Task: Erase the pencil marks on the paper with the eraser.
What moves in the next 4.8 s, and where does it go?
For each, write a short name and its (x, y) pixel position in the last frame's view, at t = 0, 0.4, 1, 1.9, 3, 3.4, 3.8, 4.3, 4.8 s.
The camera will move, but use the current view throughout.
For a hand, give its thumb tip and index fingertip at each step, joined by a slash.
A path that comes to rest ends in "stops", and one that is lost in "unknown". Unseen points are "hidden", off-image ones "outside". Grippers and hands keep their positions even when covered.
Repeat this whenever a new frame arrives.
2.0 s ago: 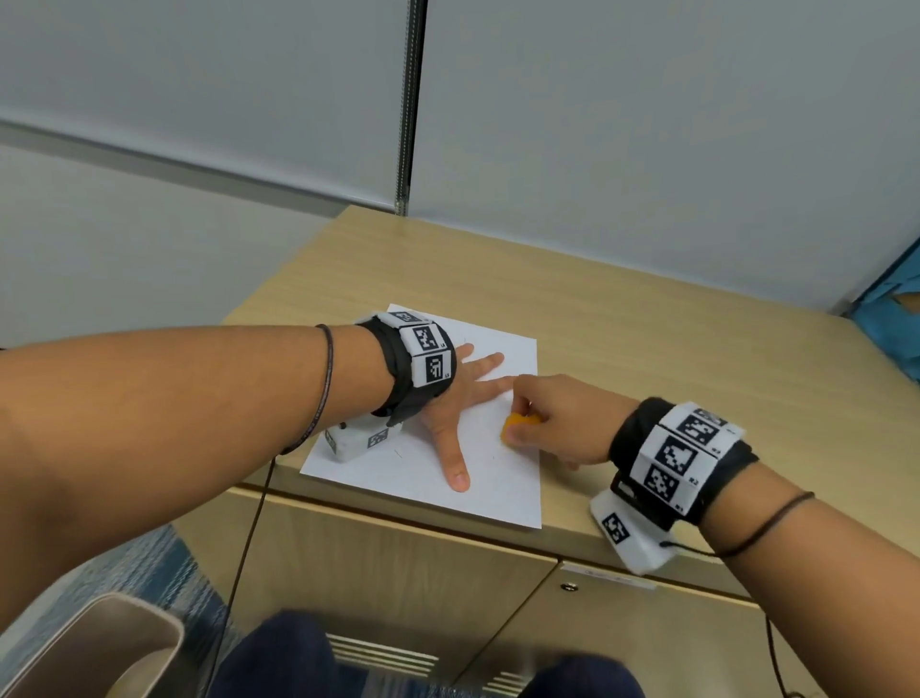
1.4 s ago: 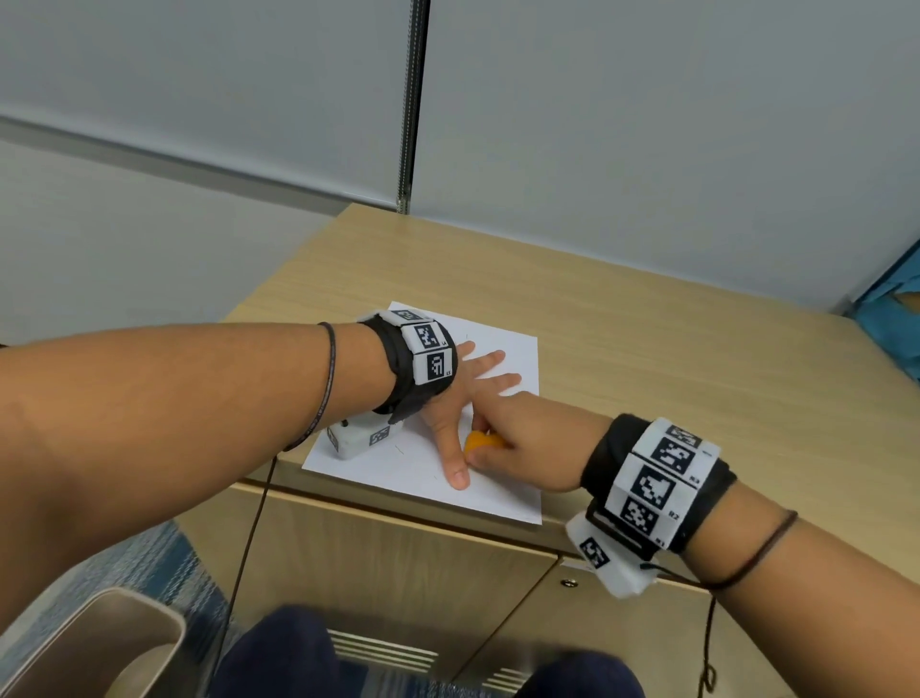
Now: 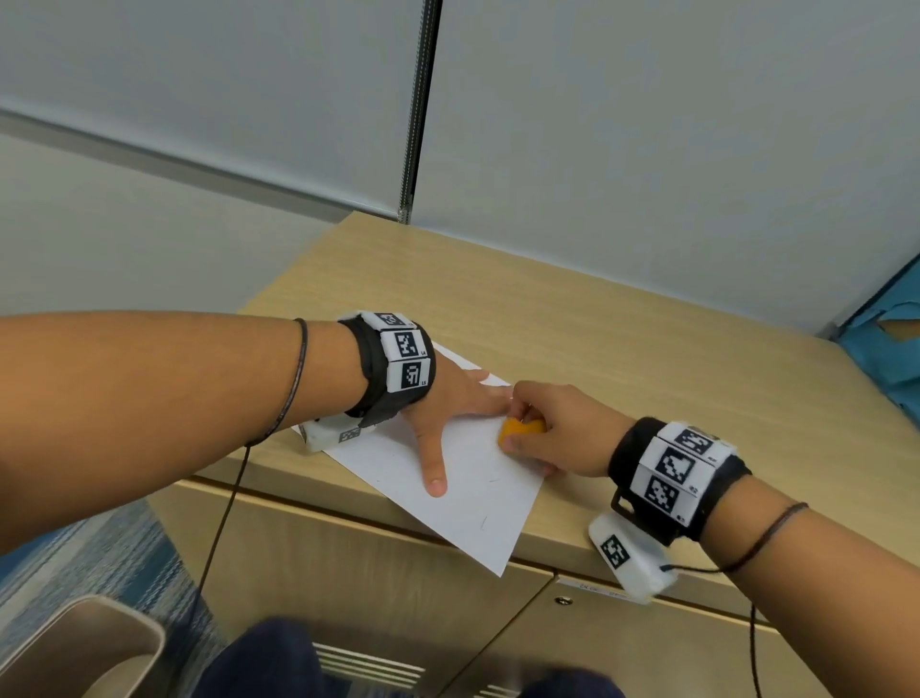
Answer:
white sheet of paper: hidden hidden (442, 440) (429, 430) (424, 448) (423, 447) (426, 447) (427, 447) (435, 452)
orange eraser: (519, 430) (515, 439) (528, 427) (526, 408) (515, 433) (509, 443) (503, 454) (495, 454) (519, 405)
right hand: (506, 438)/(516, 427) (504, 441)/(516, 433) (515, 428)/(532, 429) (518, 413)/(534, 409) (504, 442)/(511, 431) (494, 451)/(505, 438) (489, 462)/(502, 449) (481, 458)/(495, 449) (511, 408)/(524, 405)

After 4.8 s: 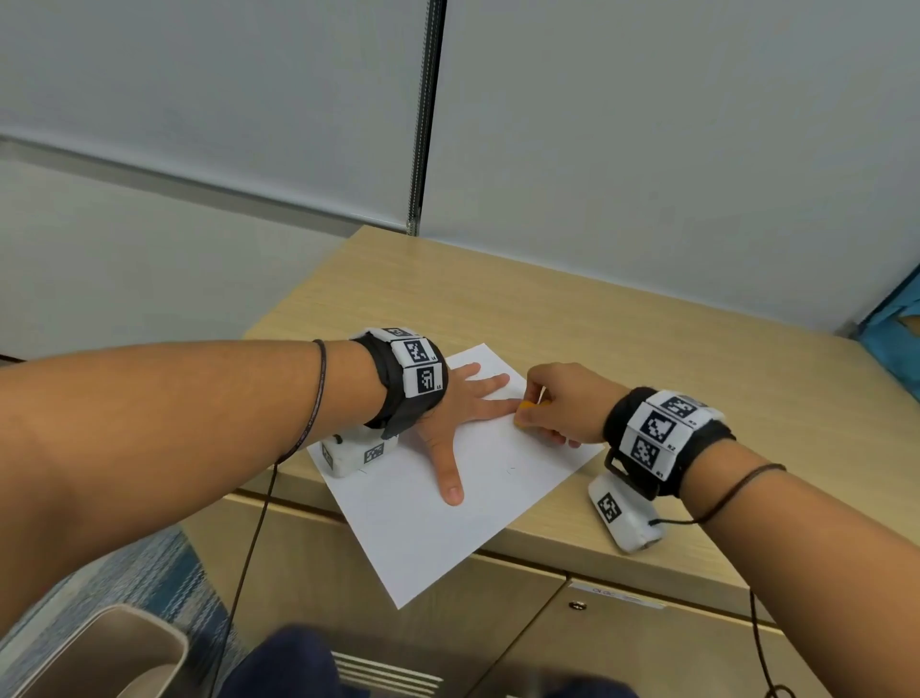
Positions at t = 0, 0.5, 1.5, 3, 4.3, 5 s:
white sheet of paper: (446, 458) (448, 457) (455, 458) (461, 455) (476, 448) (482, 447)
orange eraser: (528, 409) (537, 411) (516, 441) (566, 385) (543, 443) (546, 432)
left hand: (450, 496)/(520, 396) (454, 495)/(521, 394) (462, 498)/(519, 392) (479, 490)/(509, 375) (475, 501)/(535, 409) (480, 504)/(539, 401)
right hand: (519, 413)/(532, 409) (527, 415)/(543, 412) (505, 445)/(520, 440) (548, 387)/(554, 383) (529, 452)/(540, 439) (533, 437)/(546, 431)

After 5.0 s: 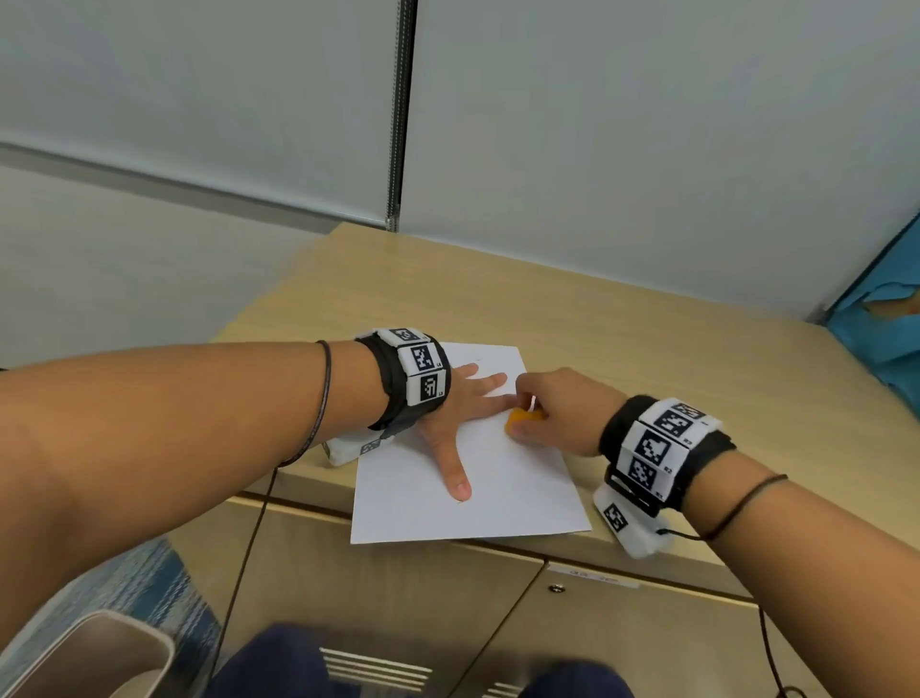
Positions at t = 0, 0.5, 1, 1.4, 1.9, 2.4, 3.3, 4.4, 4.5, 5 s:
white sheet of paper: (460, 438) (460, 436) (460, 437) (462, 437) (454, 417) (440, 445) (436, 443) stops
orange eraser: (522, 420) (516, 418) (490, 456) (490, 463) (532, 417) (526, 395) (518, 442) (524, 429) (529, 396) (523, 403)
left hand: (458, 493)/(516, 392) (459, 493)/(514, 393) (458, 493)/(510, 400) (459, 493)/(511, 393) (509, 458)/(480, 360) (474, 453)/(506, 368) (465, 487)/(510, 384) (464, 486)/(501, 376) (464, 487)/(513, 385) (464, 486)/(514, 384)
right hand: (509, 426)/(522, 420) (504, 423)/(518, 418) (477, 464)/(491, 453) (475, 471)/(488, 455) (523, 421)/(534, 416) (518, 400)/(517, 391) (505, 458)/(513, 446) (511, 436)/(522, 427) (516, 405)/(528, 399) (511, 406)/(526, 405)

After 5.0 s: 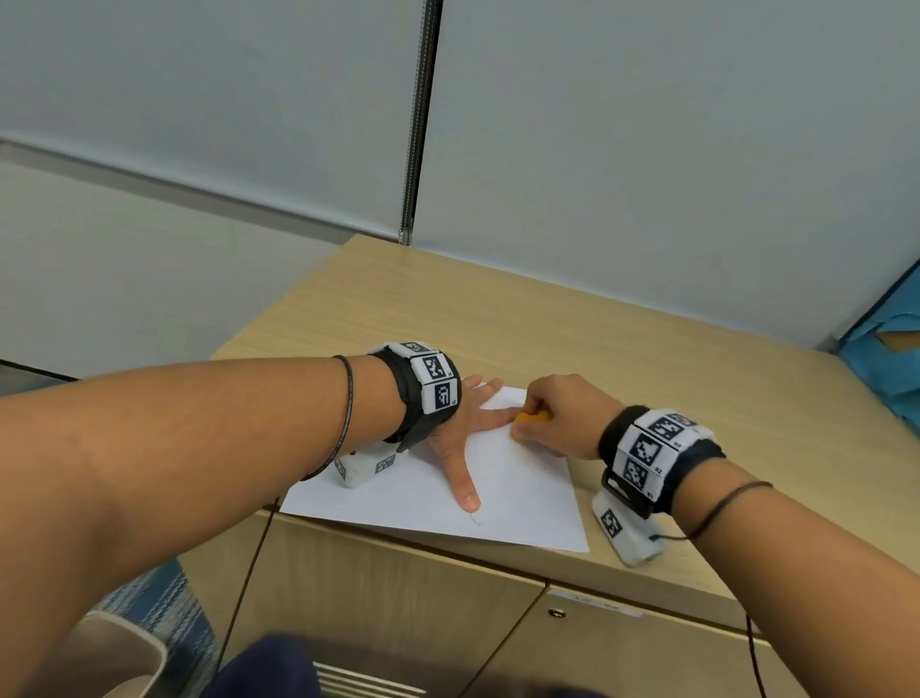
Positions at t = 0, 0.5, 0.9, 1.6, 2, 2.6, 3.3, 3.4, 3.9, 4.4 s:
white sheet of paper: (438, 455) (438, 459) (438, 459) (418, 470) (442, 459) (442, 456) (443, 458) (442, 457) (443, 458) (453, 441)
orange eraser: (529, 422) (500, 469) (497, 480) (535, 453) (534, 418) (534, 423) (477, 484) (510, 440) (517, 425) (539, 406)
left hand: (466, 503)/(521, 402) (467, 504)/(517, 405) (465, 508)/(520, 403) (496, 480)/(492, 384) (438, 495)/(502, 401) (435, 502)/(511, 410) (436, 500)/(510, 408) (436, 500)/(510, 407) (434, 505)/(512, 409) (476, 495)/(504, 385)
right hand: (517, 424)/(532, 423) (490, 471)/(505, 468) (481, 493)/(497, 482) (519, 453)/(530, 448) (521, 424)/(526, 414) (516, 434)/(536, 430) (463, 494)/(490, 488) (500, 446)/(523, 448) (505, 431)/(526, 431) (526, 408)/(545, 410)

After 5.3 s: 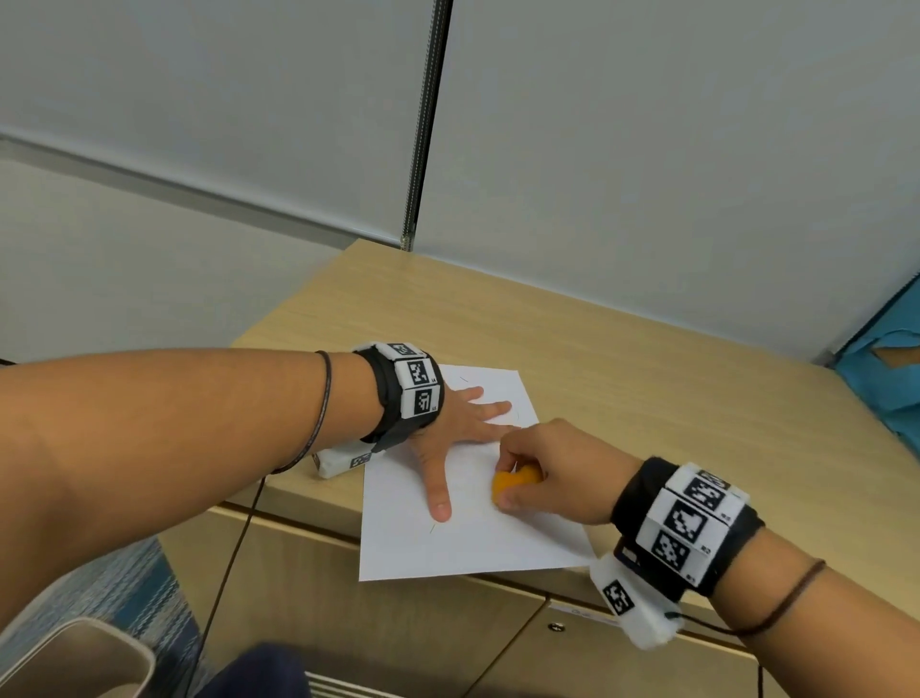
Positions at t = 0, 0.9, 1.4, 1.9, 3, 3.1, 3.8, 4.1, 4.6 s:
white sheet of paper: (460, 465) (463, 464) (463, 465) (480, 490) (460, 484) stops
orange eraser: (515, 481) (506, 487) (523, 439) (544, 457) (544, 458) (548, 467) (538, 445) (545, 473) (552, 465)
left hand: (438, 511)/(517, 425) (438, 511)/(517, 420) (451, 513)/(509, 412) (526, 526)/(491, 417) (461, 527)/(516, 423) stops
right hand: (498, 496)/(506, 482) (495, 494)/(512, 489) (511, 443)/(527, 439) (532, 462)/(536, 451) (536, 465)/(542, 462) (541, 481)/(544, 475) (535, 450)/(534, 450) (535, 482)/(540, 476) (535, 473)/(546, 470)

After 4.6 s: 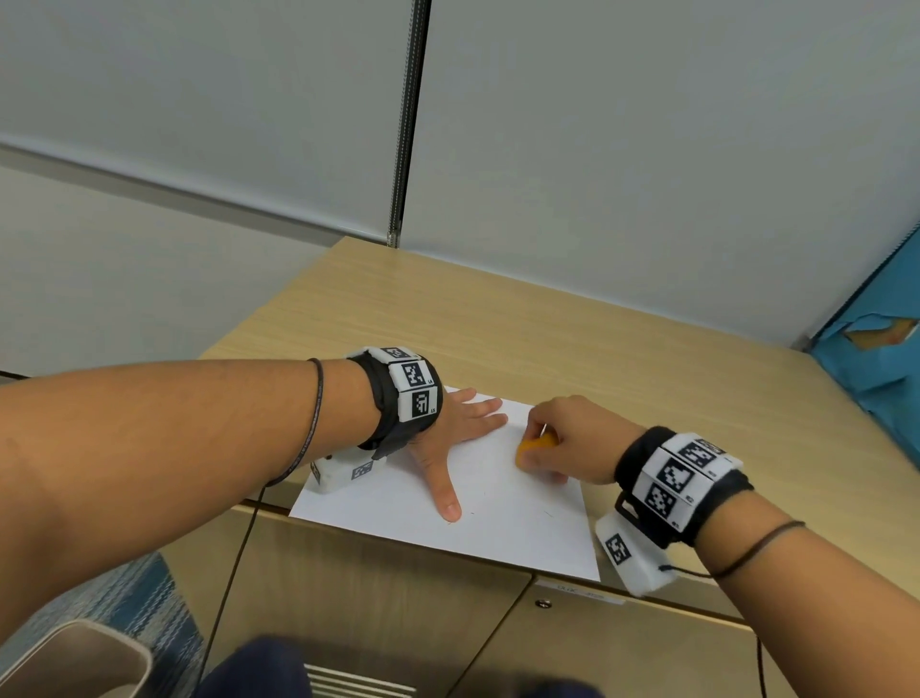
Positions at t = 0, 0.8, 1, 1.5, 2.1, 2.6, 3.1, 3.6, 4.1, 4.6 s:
orange eraser: (535, 448) (527, 439) (498, 479) (522, 452) (495, 477) (521, 430) (480, 471) (520, 423) (483, 473) (508, 420)
right hand: (519, 455)/(530, 453) (512, 445)/(531, 442) (486, 484)/(501, 470) (505, 458)/(524, 450) (481, 487)/(498, 473) (508, 435)/(527, 430) (469, 479)/(482, 463) (508, 426)/(526, 422) (469, 484)/(483, 467) (497, 423)/(505, 410)

